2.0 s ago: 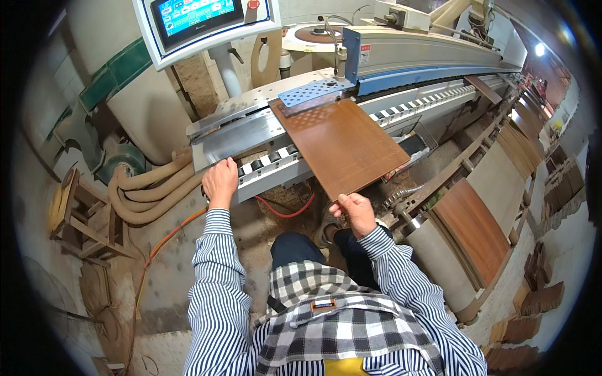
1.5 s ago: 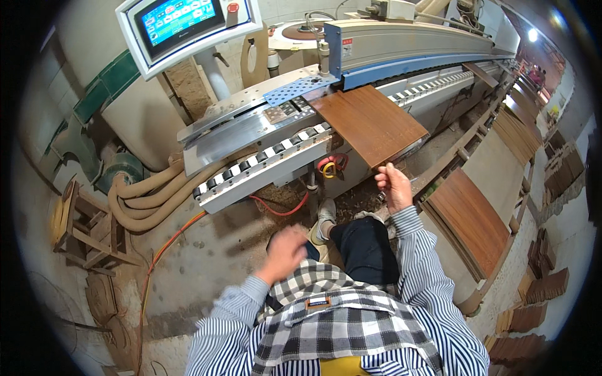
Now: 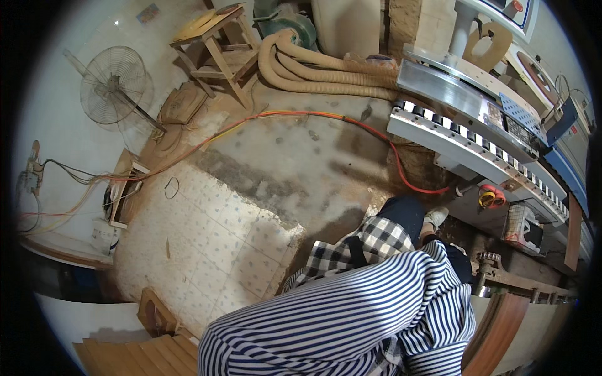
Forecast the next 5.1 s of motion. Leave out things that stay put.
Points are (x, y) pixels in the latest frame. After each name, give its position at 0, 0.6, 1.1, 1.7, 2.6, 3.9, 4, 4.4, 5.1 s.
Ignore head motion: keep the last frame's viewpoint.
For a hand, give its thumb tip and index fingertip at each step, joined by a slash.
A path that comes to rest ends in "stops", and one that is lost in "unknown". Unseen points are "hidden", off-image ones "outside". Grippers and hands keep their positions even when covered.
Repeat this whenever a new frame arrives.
brown wood-grain panel: (499, 334) (497, 330) (514, 309) (527, 193) (548, 192) hidden hidden hidden hidden
brown wood-grain panel: hidden hidden hidden (507, 340) (507, 340) (495, 339) (493, 338) (493, 328) (520, 263)
right hand: (484, 339)/(486, 334) (483, 337)/(485, 327) (477, 344)/(479, 331) (475, 233)/(469, 223) (491, 215)/(477, 215) outside outside (442, 358)/(441, 355) (471, 331)/(479, 320)

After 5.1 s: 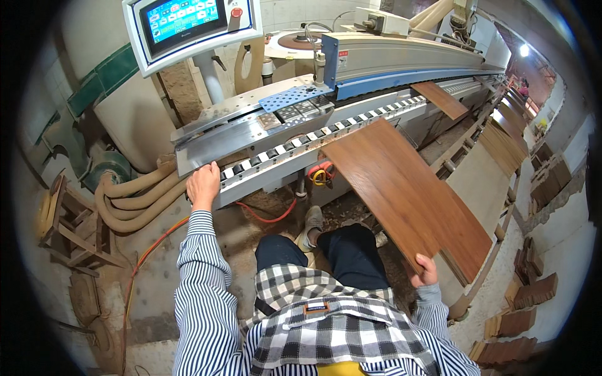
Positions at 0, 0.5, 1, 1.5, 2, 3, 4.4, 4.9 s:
brown wood-grain panel: (390, 186) (281, 165) (281, 153) (316, 144) (442, 107) stops
brown wood-grain panel: (466, 233) (466, 233) (466, 233) (466, 233) (466, 233) (443, 233) (279, 165) (282, 157)
right hand: (418, 256)/(416, 243) (305, 223)/(294, 221) (275, 219)/(268, 224) (313, 198)/(308, 207) (387, 189)/(379, 190) (431, 281)/(428, 279) (285, 229)/(274, 224) (277, 220)/(271, 220)

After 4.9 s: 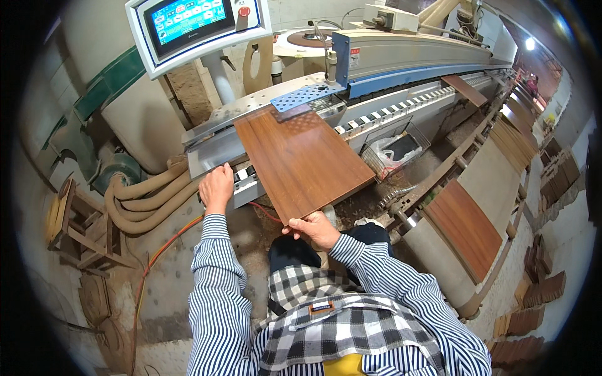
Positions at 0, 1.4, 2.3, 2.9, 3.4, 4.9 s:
brown wood-grain panel: (301, 161) (451, 102) stops
brown wood-grain panel: (466, 227) (464, 226) (451, 233) (364, 175) (299, 162) (368, 138)
right hand: (292, 221)/(285, 220) (475, 270)/(484, 273) (442, 274)/(442, 268) (392, 233)/(390, 215) (304, 222)/(298, 216) (371, 175)/(368, 184)

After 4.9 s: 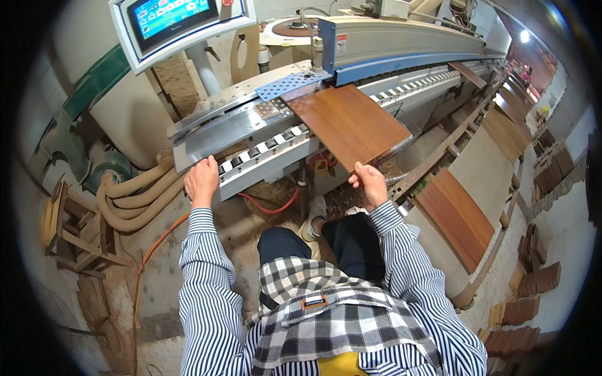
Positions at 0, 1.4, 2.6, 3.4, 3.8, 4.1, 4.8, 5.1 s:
brown wood-grain panel: (349, 125) (462, 72) stops
brown wood-grain panel: (456, 217) (439, 222) (270, 150) (285, 144) (318, 130) (437, 100) stops
brown wood-grain panel: hidden (454, 218) (454, 218) (454, 218) (454, 218) (454, 218) (451, 215) (443, 212)
right hand: (358, 163)/(355, 172) (434, 262)/(432, 255) (287, 210)/(280, 205) (300, 202)/(297, 209) (334, 182)/(330, 189) (375, 167)/(369, 174) (465, 266)/(468, 268) (453, 259)/(451, 261)

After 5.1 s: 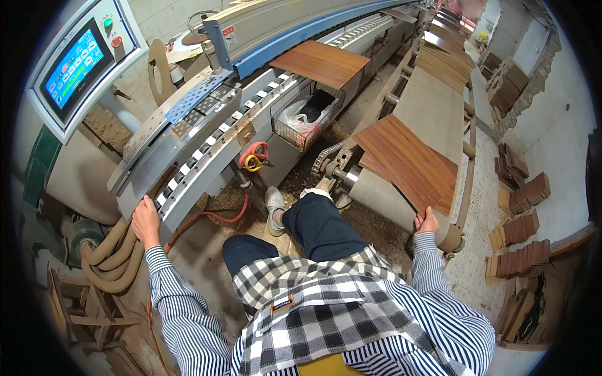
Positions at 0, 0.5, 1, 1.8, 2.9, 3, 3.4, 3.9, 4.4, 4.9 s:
brown wood-grain panel: (400, 164) (395, 174) (258, 157) (127, 201) (168, 156) (189, 143) (274, 38) stops
brown wood-grain panel: (435, 171) (435, 171) (435, 171) (435, 171) (435, 171) (435, 171) (435, 171) (412, 164) (402, 165) (397, 177)
right hand: (428, 207)/(427, 210) (412, 215)/(409, 205) (337, 193)/(330, 181) (226, 224)/(223, 229) (267, 172)/(265, 181) (275, 163)/(273, 171) (373, 163)/(373, 156) (445, 203)/(453, 204) (425, 213)/(426, 213) (411, 225)/(408, 227)

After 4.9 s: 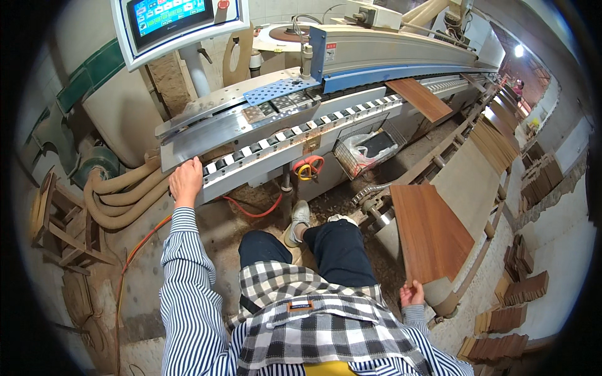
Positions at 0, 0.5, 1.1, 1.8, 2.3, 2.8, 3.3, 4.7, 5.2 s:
brown wood-grain panel: (423, 232) (408, 212) (276, 158) (269, 149) (318, 138) (431, 87) stops
brown wood-grain panel: (458, 240) (458, 240) (458, 240) (458, 240) (458, 240) (458, 240) (428, 222) (286, 155) (271, 151)
right hand: (417, 279)/(414, 281) (417, 274)/(415, 265) (298, 210)/(293, 203) (279, 206)/(272, 209) (327, 181)/(323, 190) (440, 251)/(446, 248) (425, 277)/(428, 276) (308, 206)/(301, 197) (270, 213)/(264, 208)

